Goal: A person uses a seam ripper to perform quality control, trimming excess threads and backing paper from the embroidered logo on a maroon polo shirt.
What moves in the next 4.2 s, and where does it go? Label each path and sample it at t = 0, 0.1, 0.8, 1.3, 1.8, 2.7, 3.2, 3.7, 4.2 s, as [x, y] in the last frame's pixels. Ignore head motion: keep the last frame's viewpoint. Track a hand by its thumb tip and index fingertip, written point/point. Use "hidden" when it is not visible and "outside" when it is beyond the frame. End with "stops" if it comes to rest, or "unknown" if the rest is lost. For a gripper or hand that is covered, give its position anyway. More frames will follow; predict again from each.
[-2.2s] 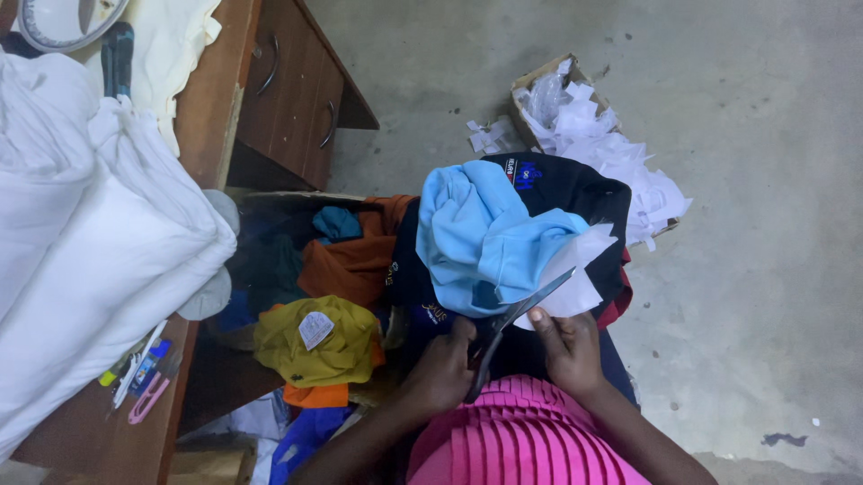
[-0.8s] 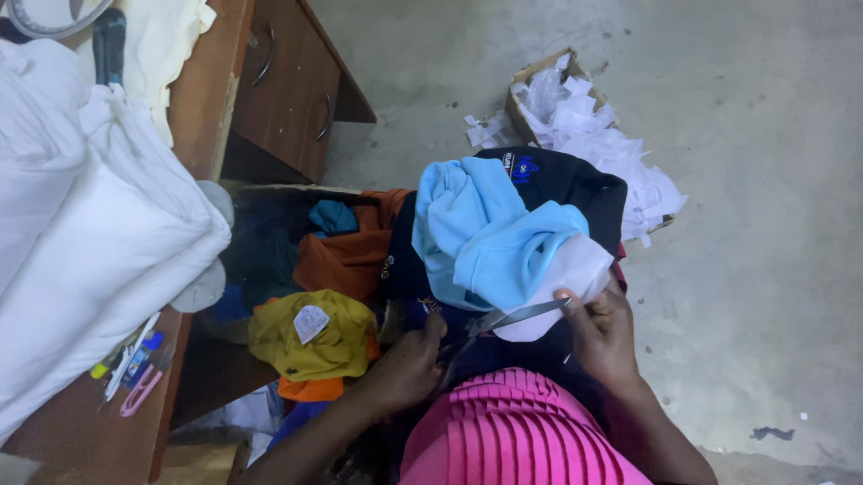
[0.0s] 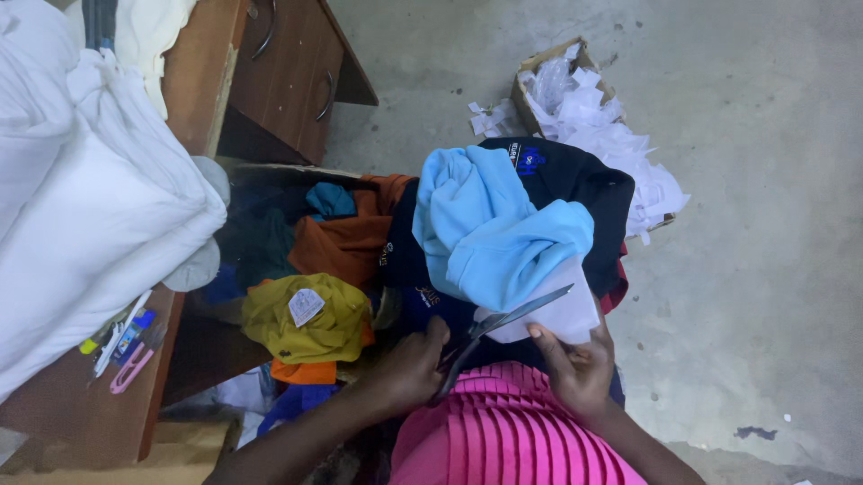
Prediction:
black-handled scissors: [483, 327] [484, 331] [473, 334] [468, 329] [459, 334] [454, 277] [423, 248] [457, 213] [418, 238]
light blue polo shirt: [494, 232] [498, 234] [506, 235] [495, 231] [490, 229] [487, 231] [487, 231] [505, 226] [544, 292]
white backing paper piece: [557, 310] [559, 311] [570, 330] [528, 322] [499, 335] [499, 327] [670, 160] hidden hidden
left hand: [456, 373]/[444, 350] [458, 371]/[445, 351] [431, 364]/[434, 340] [442, 374]/[433, 347] [432, 376]/[423, 359] [443, 318]/[429, 303] [439, 285]/[422, 268] [463, 254]/[446, 239] [448, 249]/[420, 236]
right hand: [539, 327]/[546, 303] [540, 329]/[549, 303] [592, 300]/[583, 298] [557, 302]/[555, 314] [524, 322]/[520, 286] [544, 314]/[525, 311] [685, 172]/[677, 177] [583, 221]/[589, 191] [596, 322]/[607, 323]

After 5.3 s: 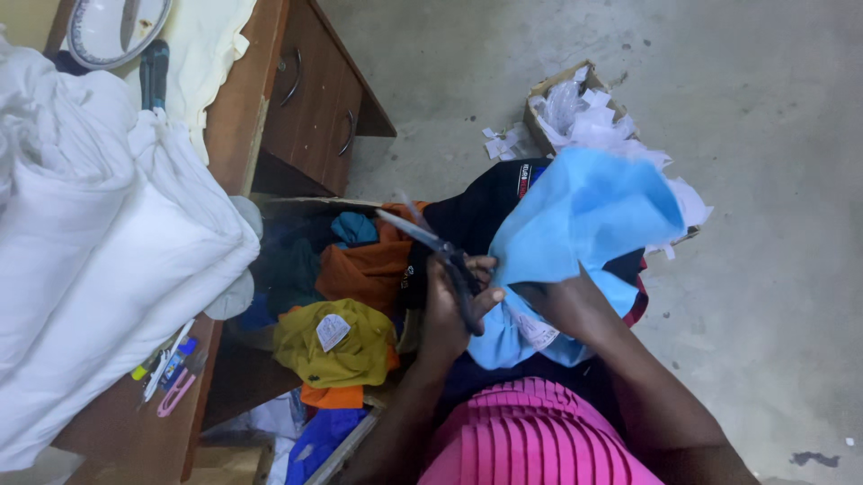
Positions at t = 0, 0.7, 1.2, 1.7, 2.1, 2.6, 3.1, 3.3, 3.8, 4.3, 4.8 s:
black-handled scissors: [445, 252] [448, 234] [439, 260] [324, 269] [294, 248] [338, 280] [512, 267] [491, 270] [525, 303] [458, 246] [364, 201]
light blue polo shirt: [577, 249] [542, 293] [535, 308] [451, 306] [339, 364] [352, 344] [365, 339] stops
black polo shirt: [485, 209] [485, 209] [485, 209] [485, 209] [485, 209] [485, 209] [540, 244] [551, 250] [597, 283] [547, 273] [528, 261]
white backing paper with logo stitching: hidden hidden hidden hidden hidden hidden hidden hidden hidden [528, 267] [455, 272]
left hand: [507, 289]/[464, 255] [475, 294]/[464, 254] [487, 311]/[447, 257] [376, 281]/[331, 260] [298, 279]/[259, 255] [366, 305]/[339, 288] [527, 318]/[505, 277] [514, 318]/[503, 287] [521, 355]/[523, 320] [479, 301]/[473, 263] [411, 240]/[400, 217]
right hand: [501, 273]/[520, 285] [595, 375]/[557, 345] [520, 291]/[505, 284] [520, 354]/[522, 291] [329, 394]/[326, 343] [448, 315]/[453, 304] [517, 335]/[512, 310] [543, 315]/[526, 316] [540, 300]/[532, 307] [526, 317]/[528, 323] [529, 354]/[541, 350]

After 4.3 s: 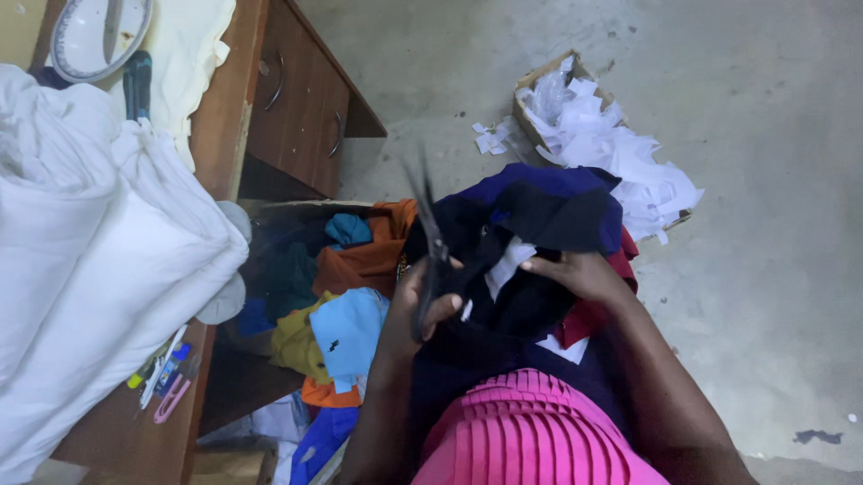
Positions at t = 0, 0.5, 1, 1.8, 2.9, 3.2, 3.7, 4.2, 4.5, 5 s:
black-handled scissors: [437, 249] [343, 213] [458, 259] [482, 253] [452, 249] [464, 263] [442, 406] [447, 397] [462, 369] [475, 363]
black polo shirt: [519, 269] [496, 260] [510, 312] [524, 259] [500, 279] [497, 267] [473, 253] [466, 255] [461, 258] [460, 261]
white backing paper with logo stitching: [508, 265] [437, 276] [529, 253] [535, 287] [548, 303] [536, 293] [529, 288] [533, 293] [525, 302] [529, 312]
left hand: [461, 302]/[454, 265] [392, 247]/[380, 226] [486, 290]/[474, 264] [504, 291]/[483, 258] [481, 276]/[456, 242] [486, 286]/[472, 262] [429, 431]/[437, 413] [427, 434]/[431, 422] [451, 410]/[447, 389] [461, 407]/[461, 380]
right hand: [512, 315]/[515, 320] [514, 350]/[526, 346] [575, 252]/[554, 233] [579, 301]/[601, 293] [556, 302]/[542, 302] [540, 271]/[532, 282] [536, 289]/[521, 292] [538, 291]/[530, 305] [523, 307]/[515, 313] [527, 323]/[523, 327]

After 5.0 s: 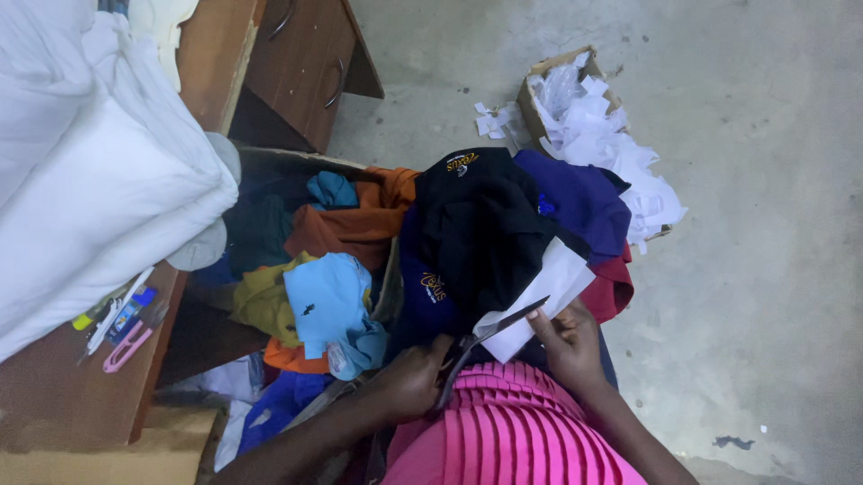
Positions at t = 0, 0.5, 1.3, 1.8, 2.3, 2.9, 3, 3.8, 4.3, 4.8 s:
black-handled scissors: [471, 342] [481, 332] [475, 318] [458, 324] [489, 339] [500, 335] [497, 336] [486, 334] stops
white backing paper with logo stitching: [539, 299] [535, 302] [548, 312] [541, 311] [590, 300] [571, 319] [571, 320] [561, 327] [584, 316] [561, 321]
left hand: [452, 384]/[453, 357] [473, 370]/[467, 349] [449, 355]/[452, 327] [406, 342]/[427, 305] [476, 380]/[481, 328] [472, 380]/[475, 328] [476, 377]/[476, 334] [449, 364]/[459, 338] [440, 360]/[460, 322] [461, 374]/[469, 336]
right hand: [536, 310]/[530, 312] [527, 320]/[533, 336] [572, 305]/[544, 291] [545, 290]/[545, 294] [585, 303]/[582, 300] [561, 323]/[573, 284] [561, 325]/[573, 288] [575, 319]/[550, 292] [578, 296]/[579, 309] [560, 314]/[553, 311]

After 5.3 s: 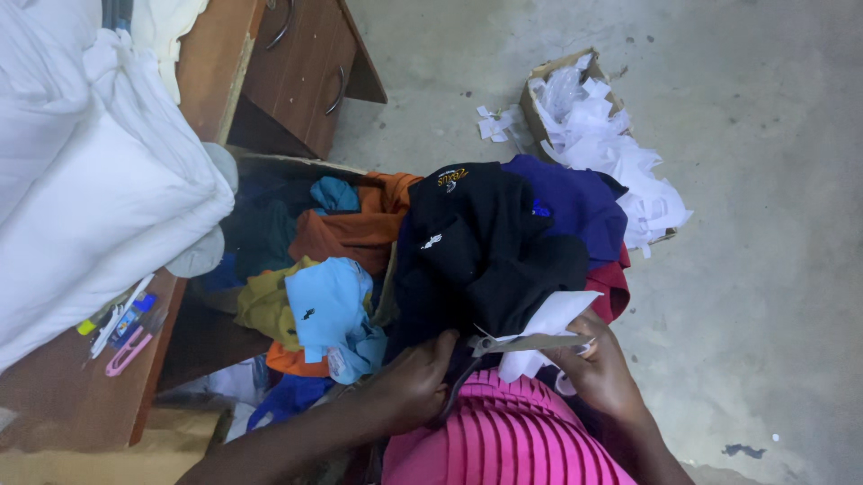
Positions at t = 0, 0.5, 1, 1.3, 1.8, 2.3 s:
black-handled scissors: [480, 345] [478, 356] [473, 355] [475, 357] [465, 337] [460, 353]
white backing paper with logo stitching: [546, 331] [548, 331] [544, 335] [544, 344] [547, 350] [579, 343]
left hand: [449, 388]/[459, 343] [441, 402]/[449, 366] [444, 395]/[448, 372] [448, 386]/[447, 371] [423, 361]/[439, 318] [426, 386]/[441, 354]
right hand: [541, 338]/[550, 342] [520, 351]/[526, 382] [516, 362]/[534, 340] [512, 364]/[528, 339] [590, 316]/[551, 327] [582, 317]/[567, 303]

